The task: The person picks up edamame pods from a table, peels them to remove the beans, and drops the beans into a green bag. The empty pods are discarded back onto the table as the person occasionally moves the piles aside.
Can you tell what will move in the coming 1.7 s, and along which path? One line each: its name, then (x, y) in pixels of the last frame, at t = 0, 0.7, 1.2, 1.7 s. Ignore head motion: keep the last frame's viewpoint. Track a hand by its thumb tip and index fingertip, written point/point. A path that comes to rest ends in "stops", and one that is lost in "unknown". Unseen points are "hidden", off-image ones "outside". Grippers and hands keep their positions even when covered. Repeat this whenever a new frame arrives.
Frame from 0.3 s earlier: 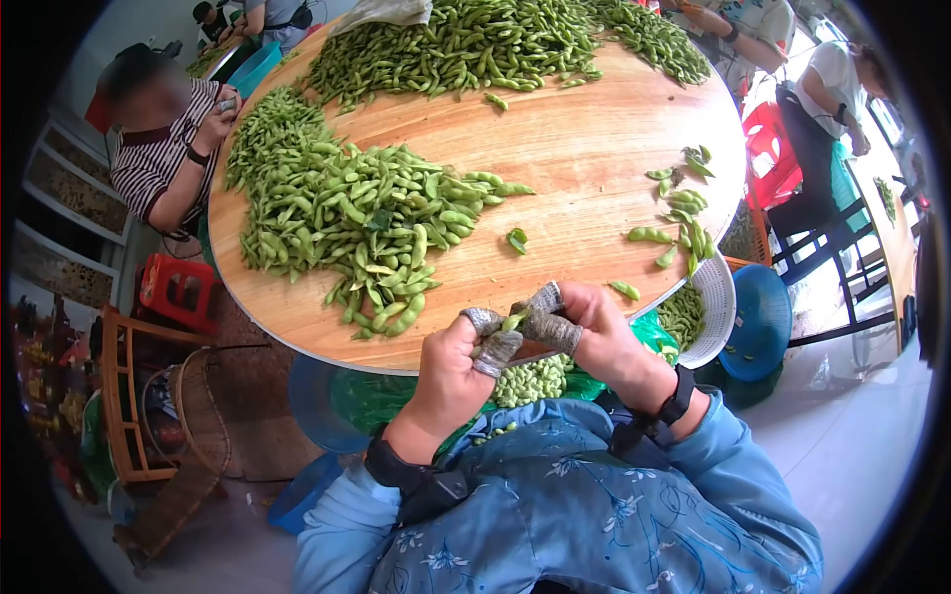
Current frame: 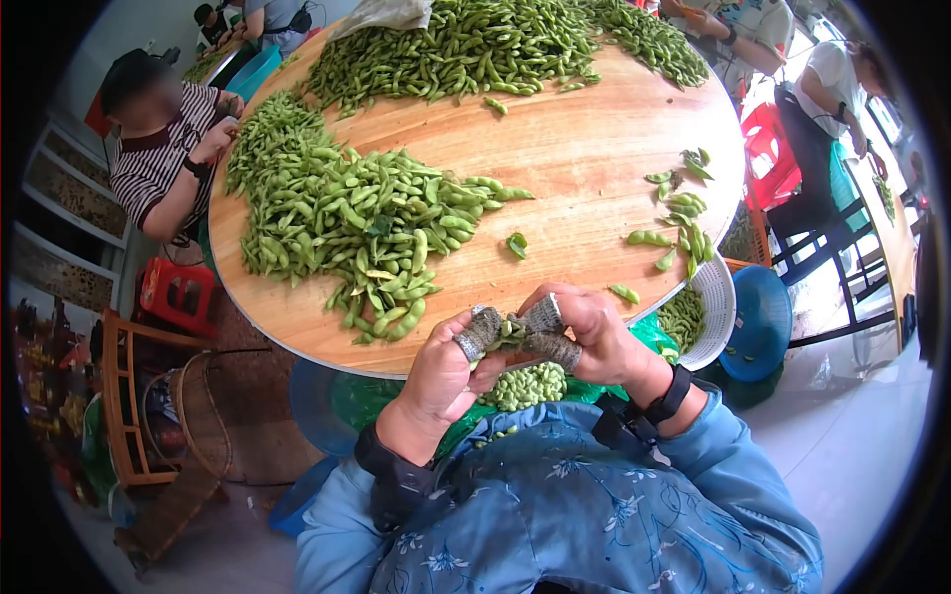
green edamame pod: (510, 328) (520, 320) (569, 292) hidden
left hand: (487, 319)/(500, 325) (502, 335)/(512, 325) (509, 343)/(528, 334) (485, 346)/(499, 319)
right hand: (529, 343)/(524, 328) (537, 316)/(535, 312) (586, 285)/(578, 275) (535, 309)/(489, 274)

